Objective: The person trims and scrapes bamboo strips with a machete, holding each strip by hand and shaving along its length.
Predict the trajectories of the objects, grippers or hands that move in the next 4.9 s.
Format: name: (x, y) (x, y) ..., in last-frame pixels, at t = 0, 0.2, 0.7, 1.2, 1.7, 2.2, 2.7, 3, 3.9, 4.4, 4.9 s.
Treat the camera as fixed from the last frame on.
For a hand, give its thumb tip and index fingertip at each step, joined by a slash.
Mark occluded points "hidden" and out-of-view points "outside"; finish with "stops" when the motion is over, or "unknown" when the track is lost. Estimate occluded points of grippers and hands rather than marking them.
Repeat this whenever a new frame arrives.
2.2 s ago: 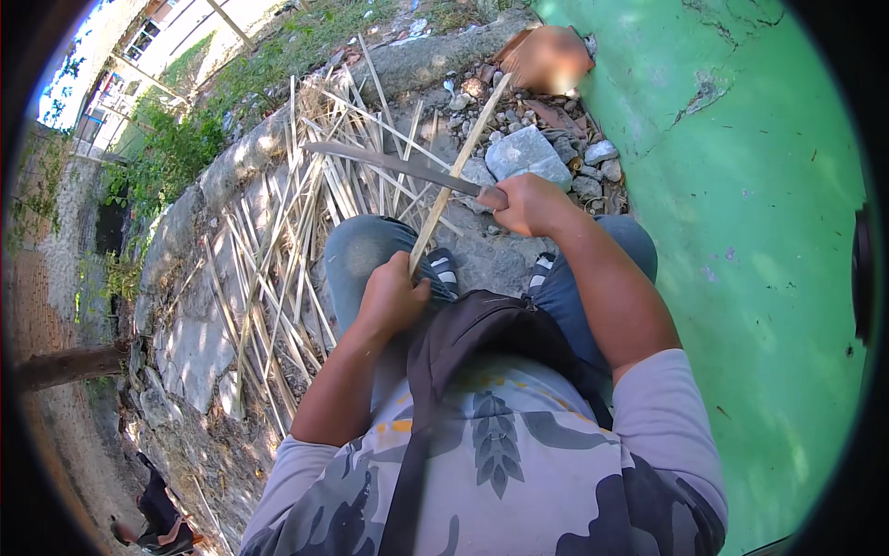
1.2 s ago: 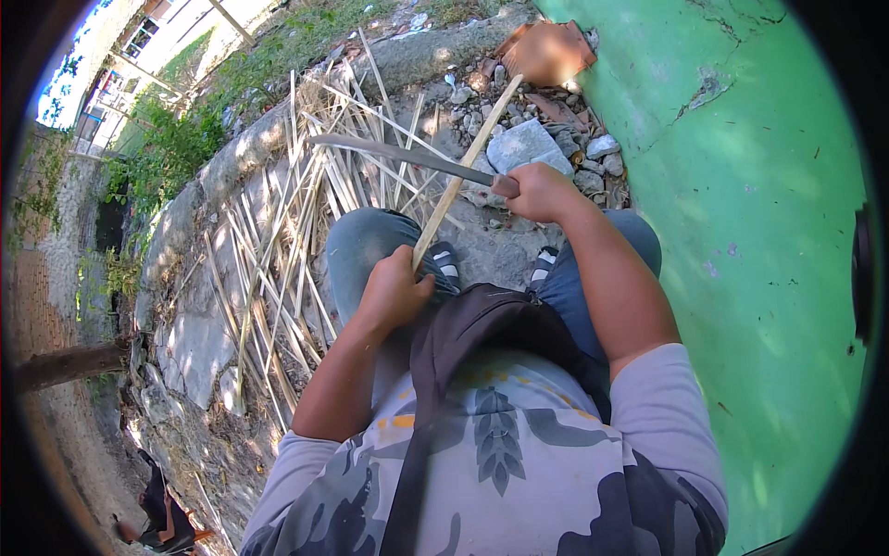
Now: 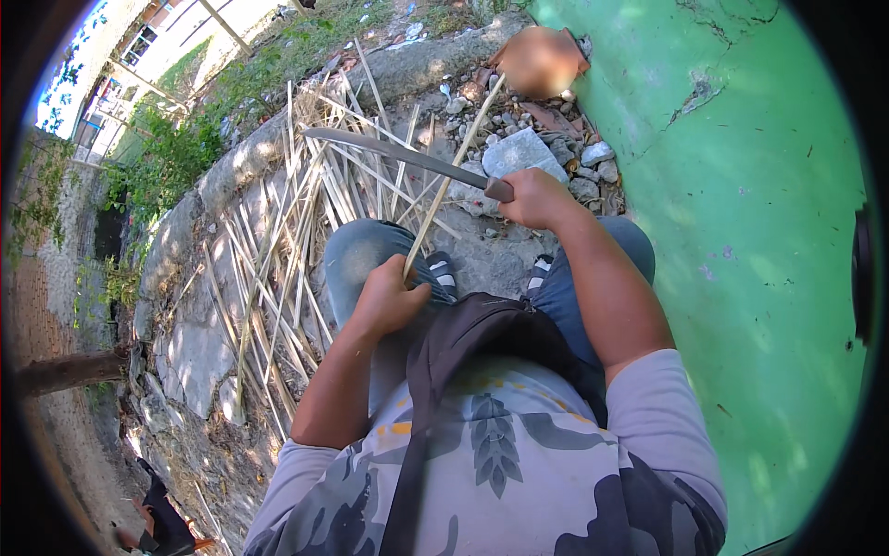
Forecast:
machete: (415, 158) (388, 204) (410, 169) (402, 171) (402, 175) (386, 198) (387, 217) (408, 159) (483, 91) (490, 87) (413, 74)
long thin bamboo strip: (450, 175) (448, 174) (453, 176) (445, 169) (445, 176) (442, 173) (450, 176) (447, 172) (455, 174) (458, 170) (462, 157)
left hand: (427, 289)/(407, 282) (425, 288)/(406, 282) (423, 286)/(406, 279) (426, 288)/(407, 278) (426, 289)/(407, 279) (425, 290)/(407, 280) (427, 293)/(409, 282) (426, 292)/(409, 281) (426, 295)/(409, 284) (432, 290)/(412, 282) (440, 282)/(422, 270)
right hand: (500, 207)/(501, 199) (491, 222)/(491, 212) (498, 213)/(498, 206) (493, 215)/(495, 209) (493, 225)/(492, 216) (490, 222)/(489, 213) (494, 223)/(495, 215) (498, 207)/(501, 198) (524, 172)/(528, 168) (530, 167)/(537, 163) (473, 202)/(485, 201)

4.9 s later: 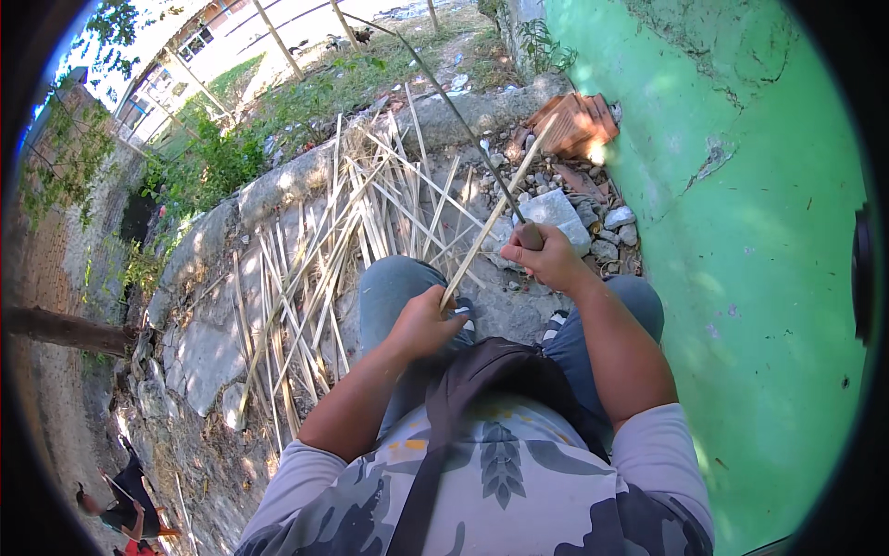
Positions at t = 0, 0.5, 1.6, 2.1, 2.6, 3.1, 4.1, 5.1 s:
machete: (465, 129) (454, 157) (466, 144) (471, 142) (407, 272) (405, 283) (409, 277) (455, 221)
long thin bamboo strip: (499, 210) (514, 220) (480, 281) (462, 248) (490, 229) (497, 239) (475, 228) (514, 224)
left hand: (465, 320)/(450, 308) (477, 324)/(460, 311) (370, 449)/(359, 424) (379, 413)/(372, 414) (413, 378)/(395, 376) (410, 370)/(395, 381) (393, 365)/(397, 367) (473, 299)/(479, 276)
right hand: (505, 250)/(515, 251) (490, 263)/(494, 258) (499, 254)/(502, 253) (509, 248)/(514, 238) (492, 286)/(506, 277) (497, 295)/(505, 284) (502, 290)/(511, 279) (530, 261)/(541, 251)

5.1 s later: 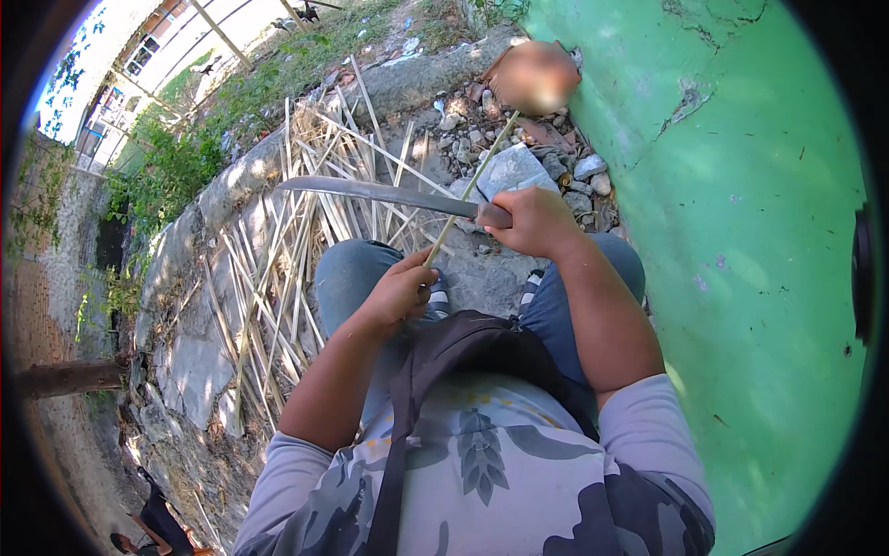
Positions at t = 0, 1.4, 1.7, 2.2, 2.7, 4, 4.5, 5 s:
machete: (403, 196) (410, 187) (418, 179) (402, 193) (411, 175) (444, 138) (433, 154) (420, 159)
long thin bamboo strip: (469, 189) (462, 135) (455, 150) (462, 135) stops
left hand: (434, 276)/(440, 249) (435, 231)/(422, 237) (441, 231)/(425, 237) (438, 228)/(419, 227) (442, 228)/(423, 227) (443, 225)/(421, 224) stops
right hand: (490, 228)/(502, 216) (490, 197)/(490, 191) (494, 192)/(491, 187) (481, 203)/(483, 199) (485, 198)/(483, 195) (502, 183)/(502, 177) (497, 187)/(495, 180) (491, 184)/(495, 175)

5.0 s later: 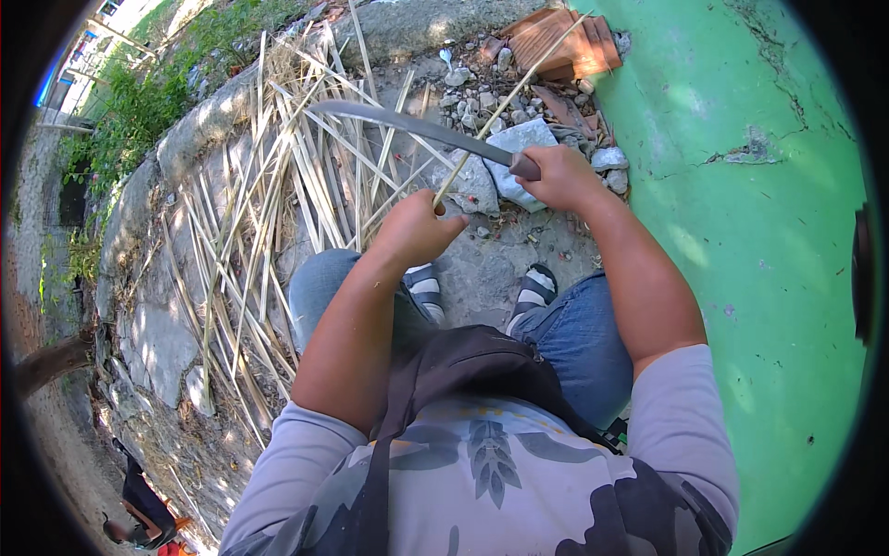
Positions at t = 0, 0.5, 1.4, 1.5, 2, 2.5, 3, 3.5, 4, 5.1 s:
machete: (433, 131) (415, 164) (429, 152) (459, 134) (441, 142) (441, 151) (449, 144) (447, 141) (455, 149) (457, 144)
long thin bamboo strip: (501, 107) (522, 114) (525, 127) stops
left hand: (465, 224)/(434, 219) (474, 232)/(444, 223) (475, 236)/(443, 239) (474, 232)/(441, 236) (477, 233)/(442, 232) (476, 239)/(440, 231) stops
right hand: (520, 178)/(524, 166) (514, 196)/(513, 185) (522, 204)/(523, 191) (538, 199)/(537, 188) (529, 212)/(535, 201) (540, 206)/(538, 196) (541, 207)/(541, 199) (539, 208)/(540, 199) (546, 206)/(547, 195) (548, 203)/(549, 194)

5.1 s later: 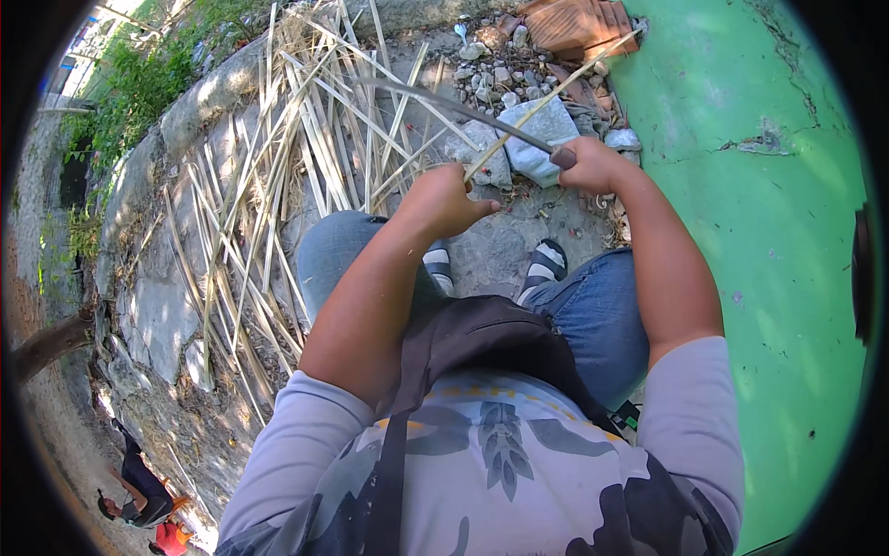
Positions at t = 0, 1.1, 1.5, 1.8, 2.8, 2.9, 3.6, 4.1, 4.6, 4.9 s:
machete: (476, 115) (574, 63) outside outside (358, 208) (369, 171) (366, 180) (397, 152) (387, 162) (399, 142)
long thin bamboo strip: (546, 100) (541, 93) (538, 49) (481, 31) (484, 77) (484, 81) (486, 93) (498, 107) (493, 91) (502, 99)
left hand: (494, 214)/(460, 195) (481, 201)/(448, 188) (469, 199)/(428, 197) (412, 287)/(378, 284) (432, 292)/(409, 271) (433, 291)/(411, 270) (430, 291)/(409, 270) (437, 290)/(413, 272) stops
right hand: (565, 178)/(566, 170) (599, 140)/(607, 137) (601, 109)/(611, 103) (582, 135)/(600, 119) (479, 221)/(489, 204) (485, 207)/(492, 196) (490, 208)/(493, 200) (505, 202)/(507, 193) (502, 209)/(498, 196) (518, 194)/(509, 182)

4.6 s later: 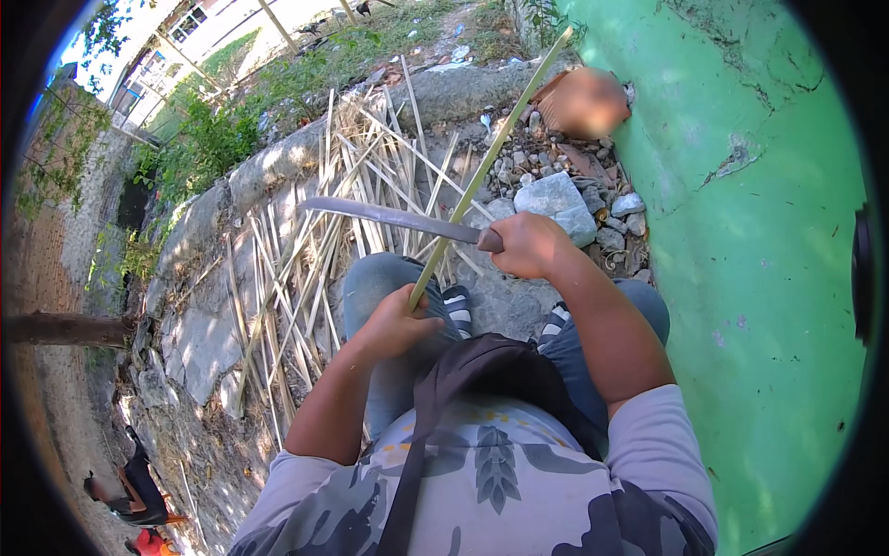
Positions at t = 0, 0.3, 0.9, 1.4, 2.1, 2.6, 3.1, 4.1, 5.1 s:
machete: (410, 220) (419, 205) (410, 230) (442, 185) (426, 225) (451, 180) (483, 140) (491, 144) (453, 164)
long thin bamboo strip: (486, 163) (493, 168) (502, 165) (501, 170) (512, 179) (516, 171) (515, 169) (511, 167) (498, 154)
left hand: (444, 324)/(426, 306) (445, 324)/(427, 307) (447, 327)/(426, 313) (448, 324)/(426, 313) (448, 327)/(425, 317) (448, 328)/(424, 318) (449, 327)/(426, 316) (447, 326)/(426, 314) (423, 337)/(399, 328)
right hand: (499, 257)/(497, 247) (512, 244)/(506, 236) (513, 249)/(513, 240) (528, 232)/(527, 226) (529, 244)/(526, 235) (544, 220)/(543, 210) (556, 208)/(558, 201) (561, 204)/(565, 198) (556, 210)/(560, 203)

